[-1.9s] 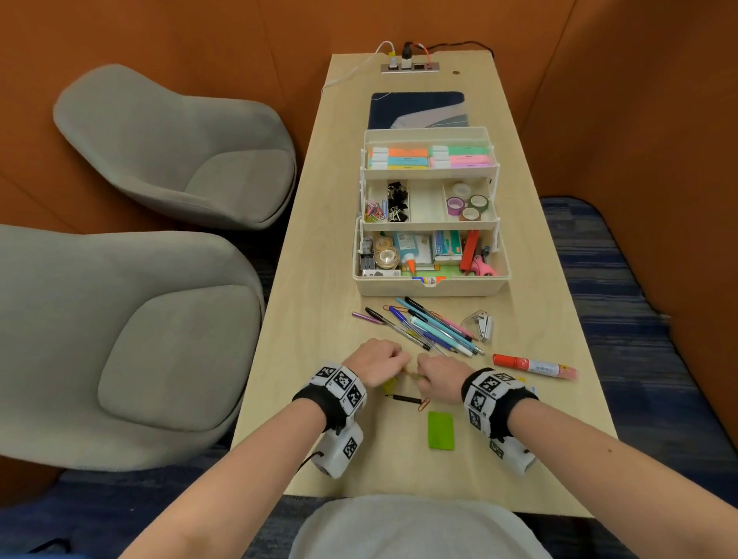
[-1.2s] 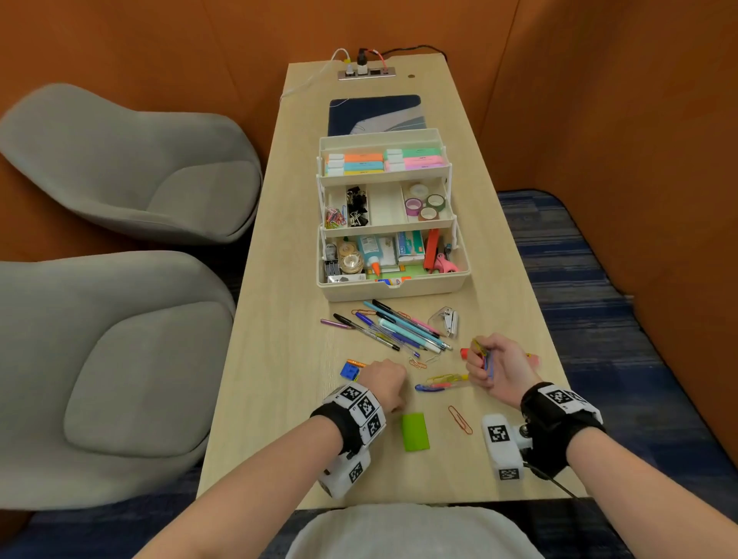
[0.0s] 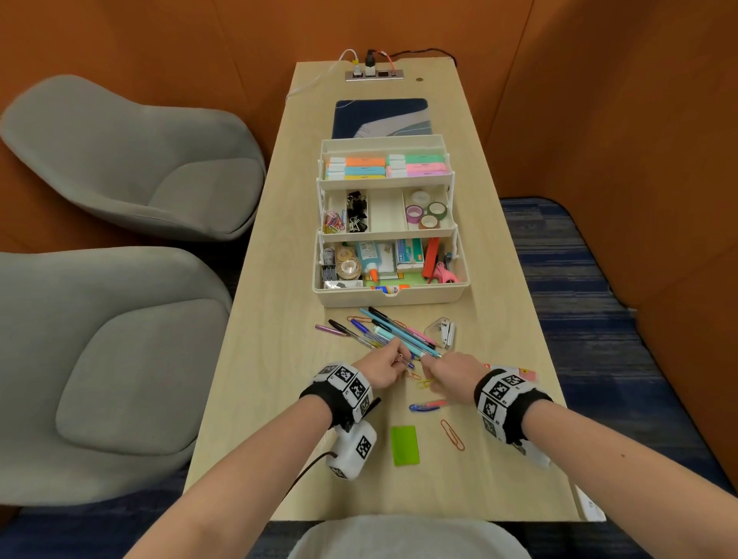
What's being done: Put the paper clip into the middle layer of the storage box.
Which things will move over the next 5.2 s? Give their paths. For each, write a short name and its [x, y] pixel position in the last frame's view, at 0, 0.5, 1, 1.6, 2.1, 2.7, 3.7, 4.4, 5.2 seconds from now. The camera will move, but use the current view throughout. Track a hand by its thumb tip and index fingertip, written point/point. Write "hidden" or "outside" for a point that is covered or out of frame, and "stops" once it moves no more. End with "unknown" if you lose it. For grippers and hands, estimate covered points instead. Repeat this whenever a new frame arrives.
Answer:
bunch of colorful paper clips: hidden [442, 356] [475, 368] [456, 360] [441, 354] [429, 329] [378, 227] [334, 216] [334, 213]
left hand: [402, 364]/[407, 363] [405, 371]/[407, 359] [411, 376]/[407, 369] [374, 329]/[378, 342] [358, 269]/[357, 279] [339, 202]/[344, 206] [321, 229]/[337, 216] [282, 266]/[299, 254] [374, 326]/[395, 311]
right hand: [434, 379]/[431, 371] [438, 360]/[443, 363] [469, 357]/[466, 359] [426, 382]/[430, 376] [432, 347]/[439, 347] [415, 315]/[417, 320] [373, 208]/[358, 218] [334, 190]/[335, 191] [427, 327]/[414, 327]

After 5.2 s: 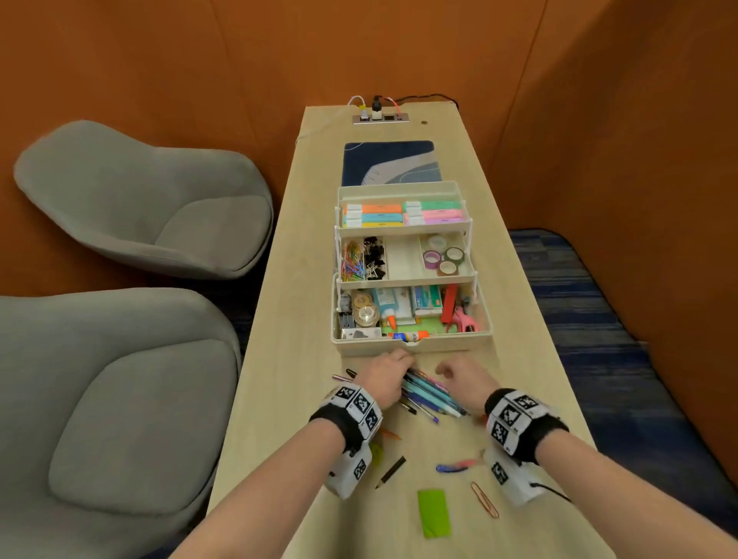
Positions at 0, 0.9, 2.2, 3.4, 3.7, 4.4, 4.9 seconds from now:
small bunch of paper clips: hidden hidden hidden [444, 415] [429, 424] hidden hidden
bunch of teal and black pens: [432, 393] [409, 409] [407, 387] [423, 389] stops
black-capped clear ballpoint pen: hidden [378, 420] [376, 435] [376, 436] [376, 436] [376, 436] [361, 422]
left hand: [396, 379]/[416, 362] [352, 373]/[353, 364] [371, 408]/[378, 410] [383, 389]/[376, 391] [386, 414]/[383, 404] [365, 383]/[369, 376] [327, 395]/[338, 397]
right hand: [451, 379]/[436, 378] [419, 375]/[417, 370] [428, 414]/[416, 412] [431, 410]/[441, 415] [425, 420]/[424, 431] [387, 430]/[391, 421] [436, 414]/[441, 415]

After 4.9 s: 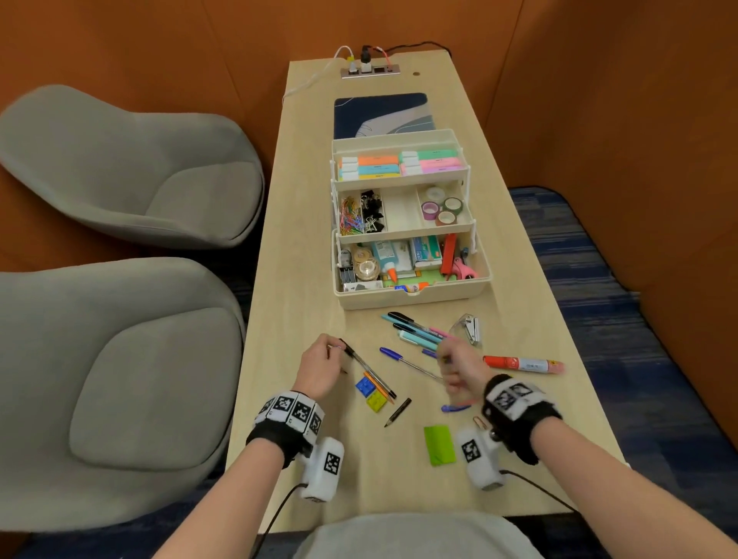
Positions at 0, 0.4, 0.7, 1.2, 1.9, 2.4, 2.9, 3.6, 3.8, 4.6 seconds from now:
large red paper clip: [481, 425] [481, 425] [481, 425] [490, 434] [359, 240] hidden hidden hidden hidden hidden
small bunch of paper clips: hidden [525, 350] [520, 341] [570, 354] [493, 331] [446, 317] [426, 277] [362, 206] [350, 214] [350, 214]
left hand: [333, 345]/[344, 346] [377, 326]/[373, 341] [428, 335]/[434, 343] [484, 427]/[481, 416] [371, 226]/[364, 233] [355, 206]/[348, 215] [345, 203]/[345, 206] [307, 245]/[310, 248] [297, 284]/[303, 283] [351, 320]/[357, 324]
right hand: [439, 355]/[444, 355] [521, 348]/[529, 357] [519, 335]/[524, 346] [564, 352]/[582, 368] [474, 292]/[480, 297] [432, 308]/[427, 303] [409, 255]/[403, 256] [361, 191]/[356, 193] [350, 185]/[351, 189] [417, 290]/[398, 282]

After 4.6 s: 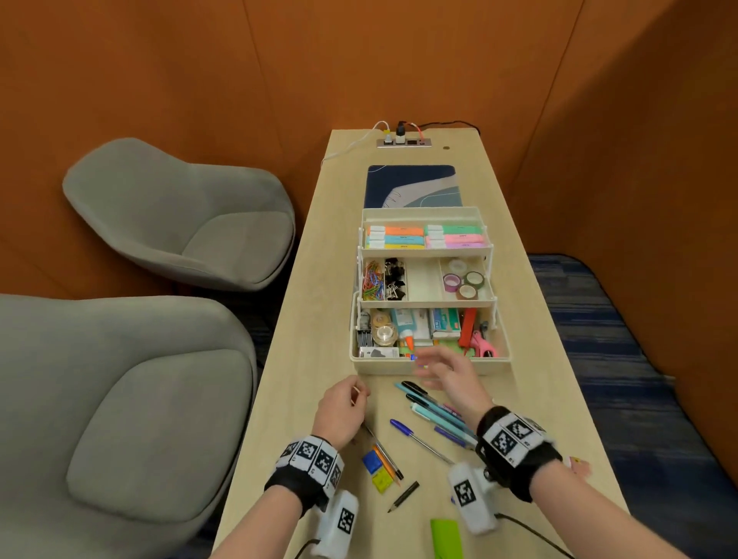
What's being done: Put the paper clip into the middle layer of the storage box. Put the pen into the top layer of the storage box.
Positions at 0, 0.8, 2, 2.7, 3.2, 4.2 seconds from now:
bunch of teal and black pens: [436, 413] [436, 413] [420, 399] [424, 406] [424, 418] [586, 449]
black-capped clear ballpoint pen: [382, 449] [382, 449] [382, 449] [390, 441] [347, 404] [375, 407]
left hand: [364, 388]/[369, 393] [371, 304]/[379, 299] [351, 430]/[358, 425] [369, 419]/[386, 406] [325, 423]/[333, 415] [365, 430]/[374, 411]
right hand: [433, 366]/[415, 356] [474, 413]/[460, 411] [419, 415]/[438, 395] [429, 423]/[437, 409] [419, 437]/[423, 421] [569, 432]/[564, 428]

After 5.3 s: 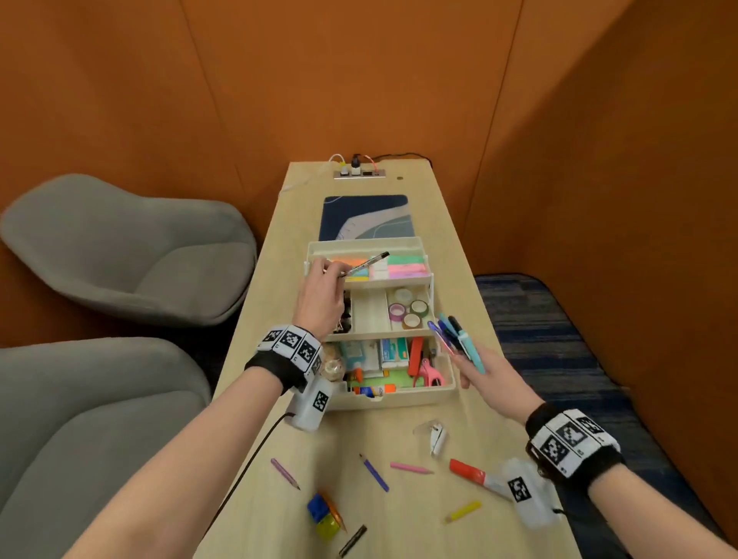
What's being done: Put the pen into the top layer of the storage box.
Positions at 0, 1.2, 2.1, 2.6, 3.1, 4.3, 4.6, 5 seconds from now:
bunch of teal and black pens: [464, 346] [367, 238] [382, 245] [380, 245] [370, 243] stops
left hand: [342, 278]/[349, 267] [325, 243]/[338, 228] [346, 243]/[357, 236] [349, 240]/[363, 238] [352, 241]/[355, 232] [337, 239]/[342, 237] [350, 239]/[359, 234] [349, 242]/[352, 238]
right hand: [451, 352]/[446, 346] [379, 241]/[373, 244] [388, 214]/[385, 210] [393, 232]/[381, 227] [386, 236]/[376, 236] [413, 239]/[404, 241] [397, 240]/[387, 232] [391, 239]/[386, 241]

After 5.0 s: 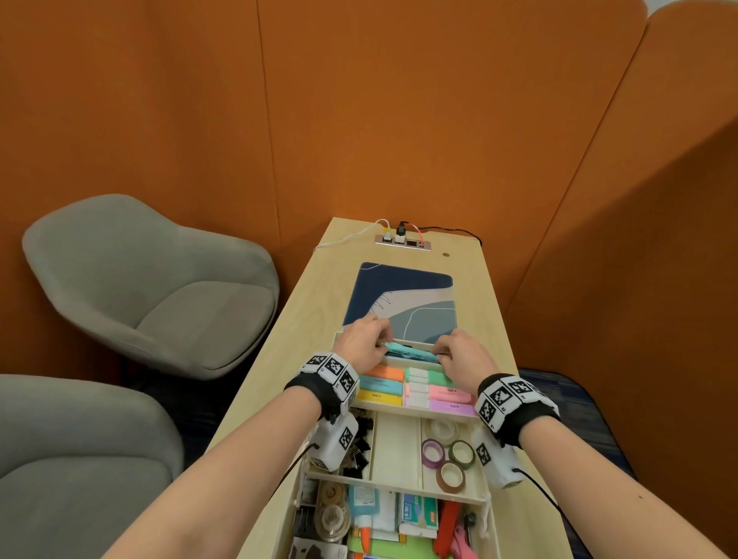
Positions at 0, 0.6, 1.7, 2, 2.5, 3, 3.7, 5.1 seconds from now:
bunch of teal and black pens: [412, 352] [431, 339] [392, 351] [413, 353] stops
left hand: [385, 342]/[390, 338] [403, 309]/[418, 294] [256, 440]/[270, 432] [233, 500]/[252, 490] outside outside outside [411, 456]/[406, 444]
right hand: [439, 349]/[430, 347] [438, 321]/[444, 314] [416, 345]/[406, 345] [440, 356]/[434, 334] outside outside outside outside

